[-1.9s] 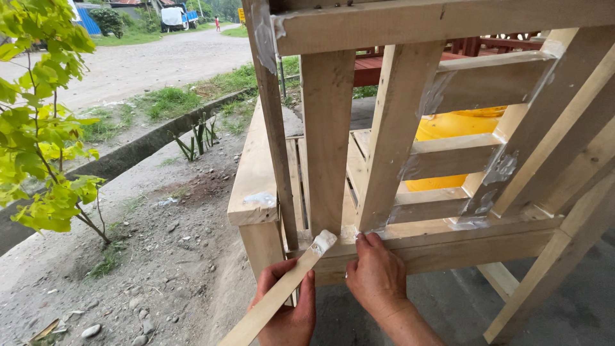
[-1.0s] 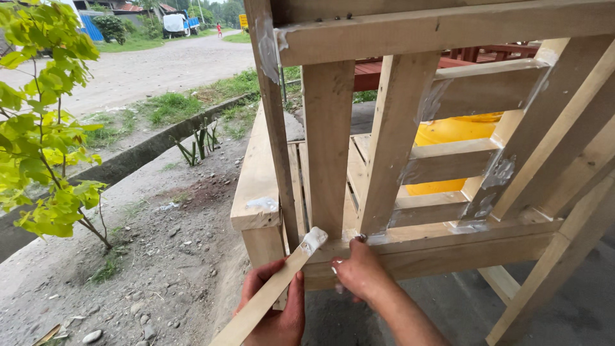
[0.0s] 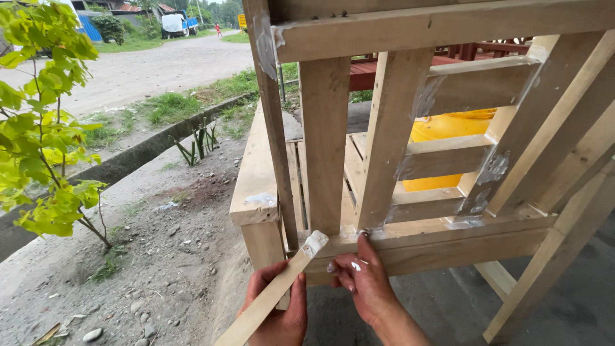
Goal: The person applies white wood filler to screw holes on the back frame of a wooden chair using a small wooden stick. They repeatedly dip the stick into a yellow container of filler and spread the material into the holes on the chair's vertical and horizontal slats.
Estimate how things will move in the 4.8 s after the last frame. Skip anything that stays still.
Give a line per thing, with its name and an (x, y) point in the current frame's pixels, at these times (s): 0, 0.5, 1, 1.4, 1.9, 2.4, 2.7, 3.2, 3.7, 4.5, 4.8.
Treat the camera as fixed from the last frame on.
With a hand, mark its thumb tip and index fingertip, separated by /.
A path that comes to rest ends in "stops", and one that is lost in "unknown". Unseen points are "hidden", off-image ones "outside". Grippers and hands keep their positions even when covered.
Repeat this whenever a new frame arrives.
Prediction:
flat wooden stick with white filler on its tip: (271, 295) (283, 297) (285, 296) (279, 295) (279, 295) (277, 294) (276, 296) (277, 297) (270, 310) (270, 319) (270, 317)
left hand: (299, 273)/(285, 266) (314, 275)/(301, 266) (317, 274)/(303, 267) (308, 274)/(294, 266) (305, 277)/(292, 269) (302, 275)/(290, 269) (298, 279)/(287, 273) (297, 281)/(285, 274) (294, 293)/(281, 287) (295, 303)/(282, 295) (293, 301)/(281, 294)
right hand: (341, 257)/(342, 243) (363, 272)/(342, 249) (363, 257)/(363, 253) (358, 259)/(366, 247) (352, 262)/(353, 234) (365, 268)/(367, 237) (383, 260)/(384, 236) (364, 265)/(367, 236) (367, 292)/(362, 276) (337, 315)/(342, 282) (320, 300)/(323, 289)

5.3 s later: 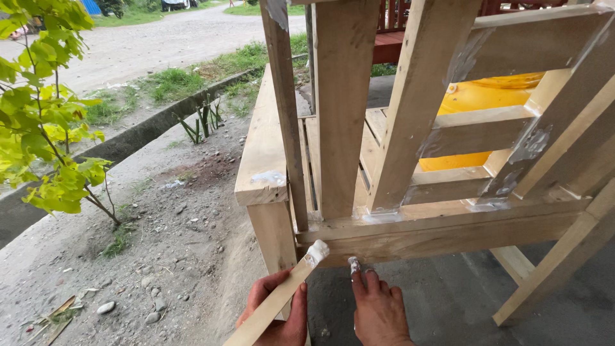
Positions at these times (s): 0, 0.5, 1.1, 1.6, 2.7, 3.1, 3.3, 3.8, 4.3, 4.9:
flat wooden stick with white filler on its tip: (275, 301) (287, 303) (312, 292) (300, 290) (300, 295) (297, 300) (289, 302) (291, 304) (286, 304) (285, 304)
left hand: (299, 284)/(287, 277) (309, 286)/(296, 276) (322, 286)/(311, 280) (311, 283)/(301, 279) (307, 293)/(293, 290) (306, 295)/(293, 291) (297, 293)/(285, 291) (298, 299)/(286, 296) (292, 302)/(274, 298) (293, 299)/(277, 296)
right hand: (362, 311)/(360, 273) (367, 291)/(356, 261) (358, 281)/(348, 255) (366, 253)/(357, 237) (325, 233)/(341, 233) (314, 234)/(329, 239) (309, 239)/(322, 240) (315, 245)/(322, 236) (333, 252)/(325, 230) (313, 258)/(317, 224)

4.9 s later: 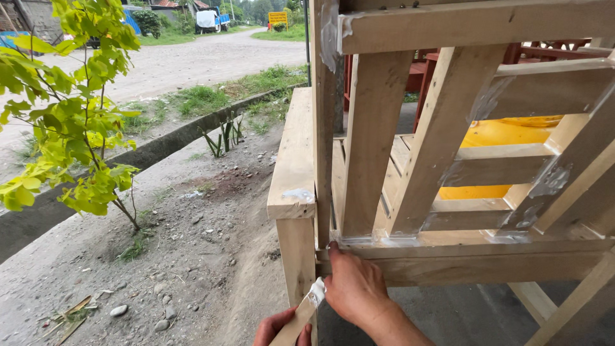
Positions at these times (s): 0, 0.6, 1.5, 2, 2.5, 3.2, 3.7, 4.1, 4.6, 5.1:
flat wooden stick with white filler on its tip: (297, 322) (298, 323) (300, 321) (297, 324) (290, 327) (290, 328) (294, 327) (289, 329) (288, 332) (299, 337)
left hand: (305, 317)/(290, 312) (307, 319)/(287, 313) (308, 318)/(289, 312) (303, 320)/(291, 315) (299, 323)/(286, 317) (299, 325)/(286, 321) (300, 324)/(289, 320) (298, 324)/(286, 319) (299, 326)/(288, 321) (314, 326)/(303, 317)
right hand: (330, 277)/(334, 243) (340, 274)/(333, 248) (338, 274)/(327, 249) (345, 262)/(336, 246) (340, 271)/(332, 251) (330, 276)/(321, 256) (346, 270)/(335, 257) (337, 271)/(326, 251) (372, 276)/(363, 270) (381, 302)/(374, 295)

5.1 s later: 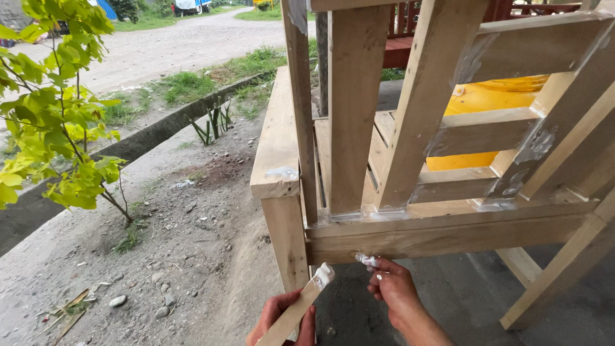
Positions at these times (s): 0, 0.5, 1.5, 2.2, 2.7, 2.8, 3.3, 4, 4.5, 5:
flat wooden stick with white filler on its tip: (294, 313) (292, 310) (297, 315) (272, 326) (264, 333) (264, 333) (262, 334) (265, 335) stops
left hand: (308, 302)/(297, 295) (306, 300)/(293, 293) (312, 308)/(301, 297) (307, 302)/(294, 290) (301, 304)/(290, 295) (301, 304)/(290, 295) (298, 308)/(286, 298) (298, 311)/(287, 302) stops
right hand: (375, 276)/(367, 270) (337, 291)/(355, 255) (358, 305)/(344, 277) (349, 289)/(342, 260) (348, 296)/(334, 264) (352, 295)/(341, 257) (336, 292)/(320, 261) (335, 282)/(317, 257) (336, 281)/(318, 261) (333, 284)/(317, 254)

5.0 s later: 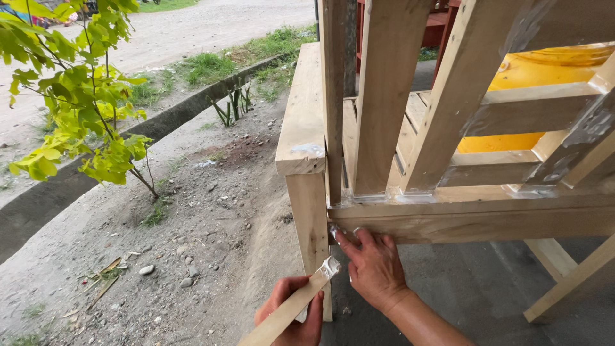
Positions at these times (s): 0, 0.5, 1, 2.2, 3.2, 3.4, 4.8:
flat wooden stick with white filler on its tip: (289, 309) (286, 310) (285, 309) (310, 296) (418, 270) (435, 264) (446, 258)
left hand: (318, 292)/(307, 282) (317, 290)/(306, 280) (320, 288)/(308, 278) (338, 279)/(329, 269) (471, 252)/(459, 241) (497, 246)/(486, 237) (510, 239)/(497, 230)
right hand: (352, 265)/(337, 235) (349, 261)/(335, 235) (356, 274)/(336, 250) (380, 273)/(367, 242) (499, 255)/(494, 228) (522, 244)/(525, 218) (548, 220)/(556, 199)

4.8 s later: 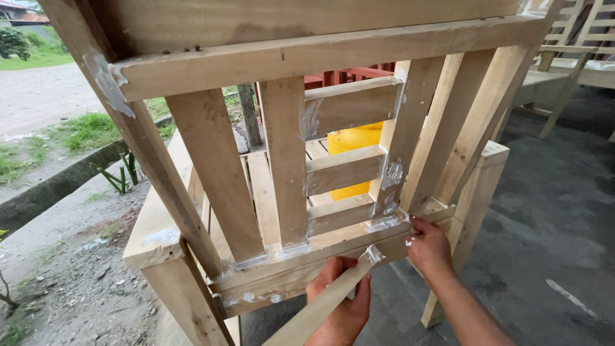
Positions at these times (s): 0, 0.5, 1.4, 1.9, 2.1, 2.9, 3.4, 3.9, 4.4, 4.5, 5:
flat wooden stick with white filler on its tip: (323, 305) (321, 303) (350, 285) (351, 282) (349, 283) (346, 284) (347, 284) (350, 282) (350, 278) (349, 277) (346, 281)
left hand: (367, 272)/(357, 267) (370, 265)/(361, 261) (404, 246)/(394, 242) (405, 247)/(396, 241) (402, 246)/(393, 240) (399, 249)/(390, 246) (397, 246)/(389, 241) (402, 241)/(392, 235) (395, 241)/(387, 234) stops
right hand: (410, 238)/(412, 219) (393, 239)/(392, 225) (434, 227)/(430, 210) (426, 225)/(423, 213) (424, 226)/(430, 205) (423, 225)/(418, 216) (419, 230)/(418, 219) (425, 243)/(412, 233) (437, 225)/(438, 212) (438, 227)/(438, 209) (427, 228)/(424, 215)

